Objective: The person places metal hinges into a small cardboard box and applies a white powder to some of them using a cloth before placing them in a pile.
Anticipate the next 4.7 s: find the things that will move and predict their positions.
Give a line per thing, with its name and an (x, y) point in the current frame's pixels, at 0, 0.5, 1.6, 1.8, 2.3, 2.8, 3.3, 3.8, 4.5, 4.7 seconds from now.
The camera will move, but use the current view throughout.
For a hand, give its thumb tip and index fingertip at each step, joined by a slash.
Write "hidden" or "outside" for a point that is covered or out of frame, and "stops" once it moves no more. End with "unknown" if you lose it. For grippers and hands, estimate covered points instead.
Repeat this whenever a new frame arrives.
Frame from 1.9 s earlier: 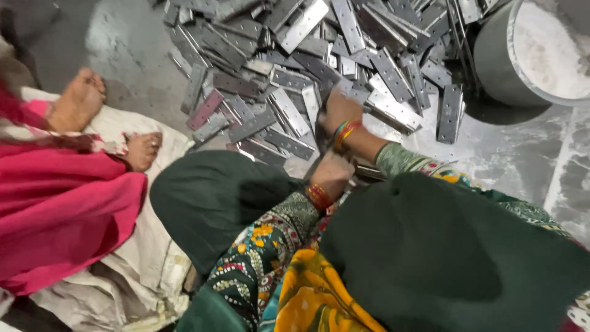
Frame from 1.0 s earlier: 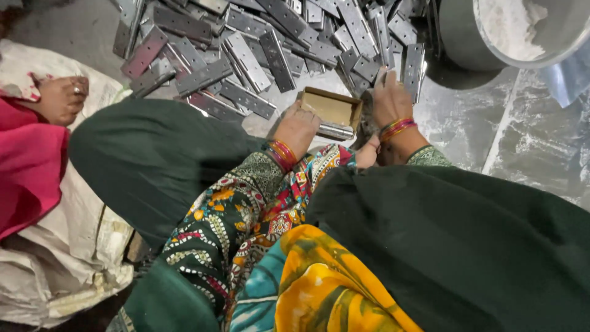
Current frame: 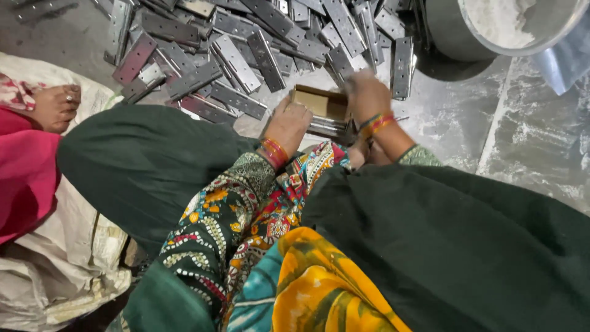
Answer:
metal hinge: (402, 67) (402, 67) (402, 56) (394, 70) (327, 116) hidden hidden hidden hidden hidden
left hand: (310, 139)/(309, 116) (306, 123)/(308, 116) (306, 123)/(309, 110) (305, 122)/(310, 108) (305, 123)/(310, 106) (310, 125)/(313, 104) (309, 121)/(315, 103) (308, 121)/(310, 105) (301, 124)/(311, 103) (302, 119)/(308, 101)
right hand: (341, 89)/(343, 87) (358, 67)/(368, 68) (390, 74)/(407, 65) (394, 79)/(410, 76) (334, 107)/(333, 104) (390, 123)/(388, 108) (398, 77)/(405, 80) (404, 72)/(408, 70) (347, 48)/(350, 49) (352, 35)/(356, 34)

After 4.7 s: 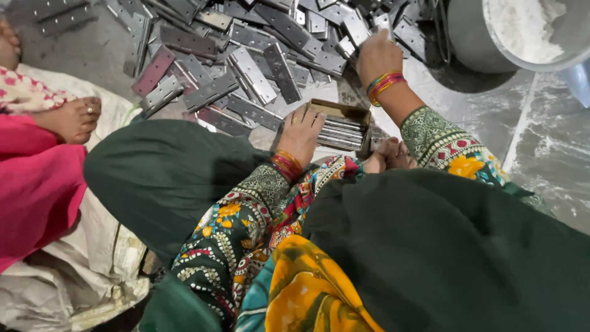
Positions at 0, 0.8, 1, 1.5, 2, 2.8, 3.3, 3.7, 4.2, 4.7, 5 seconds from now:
small cardboard box: (339, 127) (339, 122) (335, 125) (334, 126) (337, 128) (337, 127) (336, 126) (335, 127) (333, 121) (334, 122) (334, 117)
metal hinge: (383, 30) (353, 97) (333, 107) hidden hidden hidden hidden hidden hidden hidden hidden
metal hinge: hidden (353, 61) (353, 61) (351, 59) (352, 78) hidden hidden hidden hidden hidden hidden
metal hinge: hidden (370, 62) (370, 62) (370, 62) (370, 62) (375, 69) (344, 109) hidden hidden hidden hidden
left hand: (315, 131)/(321, 113) (314, 133)/(321, 112) (315, 129)/(316, 112) (316, 133)/(314, 114) (321, 141)/(315, 118) (314, 133)/(317, 116) (312, 131)/(312, 107) (313, 129)/(317, 104) (320, 135)/(310, 95) (323, 138)/(305, 100) (317, 134)/(305, 104)
right hand: (364, 50)/(368, 49) (363, 117)/(368, 117) (355, 112)/(356, 110) (359, 79)/(360, 77) (367, 95)/(370, 92) (384, 88)/(391, 86) (361, 125)/(366, 118) (377, 98)/(392, 94) (501, 27)/(486, 14) (493, 30)/(507, 18) (347, 99)/(339, 91)

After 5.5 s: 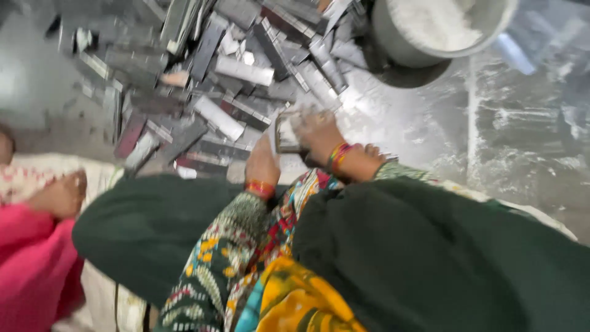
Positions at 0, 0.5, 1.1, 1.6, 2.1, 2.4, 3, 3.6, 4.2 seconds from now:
small cardboard box: (297, 132) (334, 113) (560, 117) stops
small cardboard box: hidden hidden hidden hidden outside (552, 145) (303, 127) (298, 134) (302, 135)
metal hinge: (324, 62) (324, 62) (324, 62) (324, 62) (324, 62) (324, 62) (324, 62) (304, 90) (303, 150)
left hand: (275, 156)/(266, 135) (283, 157)/(274, 137) (283, 156)/(276, 140) (278, 158)/(274, 143) (280, 155)/(275, 140) (279, 155)/(276, 142) (294, 160)/(295, 139) (291, 159)/(293, 156) (289, 155)/(292, 155)
right hand: (310, 142)/(294, 119) (353, 138)/(370, 94) (368, 158)/(372, 140) (356, 161)/(363, 141) outside (568, 167)/(570, 156) (335, 83)/(334, 78) (313, 104)/(315, 99) (312, 151)/(314, 143)

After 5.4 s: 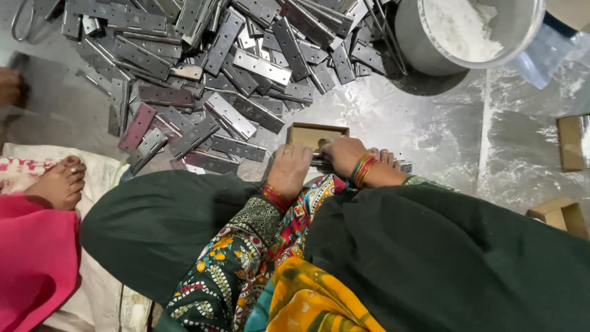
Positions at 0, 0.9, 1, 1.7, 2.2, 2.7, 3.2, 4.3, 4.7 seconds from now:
metal hinge: (342, 63) (329, 100) (310, 135) hidden hidden hidden hidden hidden hidden
metal hinge: hidden hidden (302, 92) (294, 90) (328, 107) (309, 141) hidden hidden hidden
metal hinge: hidden (342, 63) (342, 63) (342, 63) (342, 63) (342, 63) (337, 56) (313, 140) hidden
left hand: (305, 164)/(306, 156) (306, 164)/(307, 158) (303, 163)/(304, 157) (301, 161)/(304, 147) (301, 160)/(303, 152) (302, 162)/(304, 153) (303, 163)/(304, 146) (301, 160)/(304, 137) (302, 158)/(303, 140)
right hand: (330, 154)/(326, 149) (345, 115)/(343, 109) (329, 145)/(329, 140) (308, 96)/(308, 91) (347, 129)/(349, 124) (333, 150)/(330, 145) (337, 65)/(345, 65) (329, 140)/(324, 138) (311, 123)/(313, 123)

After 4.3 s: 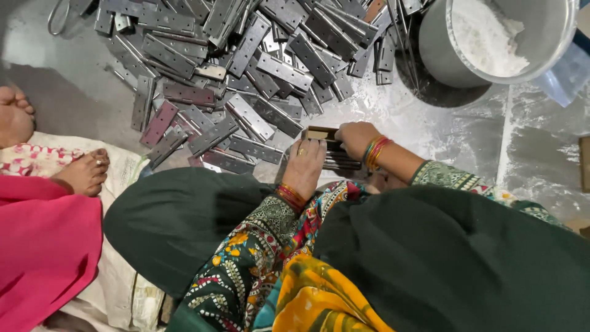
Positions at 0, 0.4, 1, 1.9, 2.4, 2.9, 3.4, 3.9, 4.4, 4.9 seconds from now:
metal hinge: (277, 116) (277, 116) (277, 116) (268, 109) (325, 87) (330, 138) hidden hidden hidden hidden
metal hinge: hidden hidden hidden hidden hidden hidden (310, 74) (330, 123) hidden hidden
metal hinge: hidden hidden hidden hidden hidden hidden (310, 50) (310, 50) (309, 49) (350, 77)
left hand: (318, 162)/(323, 140) (319, 160)/(320, 143) (319, 161)/(321, 145) (311, 163)/(311, 163) (314, 158)/(316, 142) (314, 156)/(316, 137) (314, 155)/(317, 133) (316, 156)/(316, 140) (316, 154)/(316, 143) (315, 155)/(316, 136)
right hand: (346, 145)/(341, 142) (329, 127)/(331, 126) (327, 95)/(332, 85) (290, 123)/(288, 109) (327, 91)/(335, 84) (333, 128)/(330, 127) (327, 79)/(328, 73) (349, 128)/(349, 123) (327, 77)/(331, 76) (344, 91)/(353, 86)

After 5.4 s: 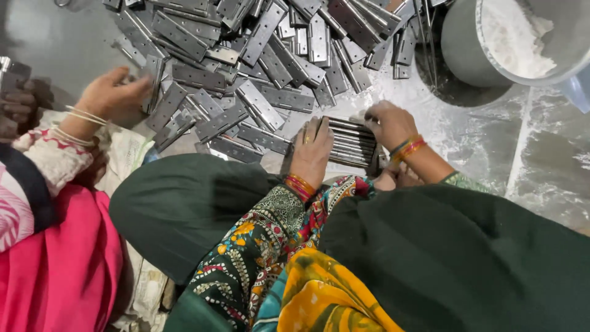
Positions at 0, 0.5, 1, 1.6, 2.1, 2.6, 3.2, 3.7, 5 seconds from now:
small cardboard box: (349, 143) (349, 143) (350, 142) (349, 141) (353, 134) (351, 131) (344, 127) (353, 126) outside
metal hinge: (355, 25) (344, 16) (362, 102) (351, 123) hidden hidden hidden hidden hidden
left hand: (325, 150)/(328, 132) (323, 150)/(326, 130) (322, 147)/(324, 127) (321, 144)/(323, 120) (331, 151)/(324, 120) (330, 149)/(319, 113) (322, 143)/(311, 117) (315, 141)/(310, 120) (309, 147)/(305, 127)
right hand: (367, 122)/(369, 118) (365, 35)/(367, 30) (377, 121)/(383, 112) (368, 134)/(383, 122) (496, 20)/(504, 16) (493, 45)/(500, 35) (347, 116)/(337, 108) (358, 140)/(358, 107) (420, 160)/(428, 141)

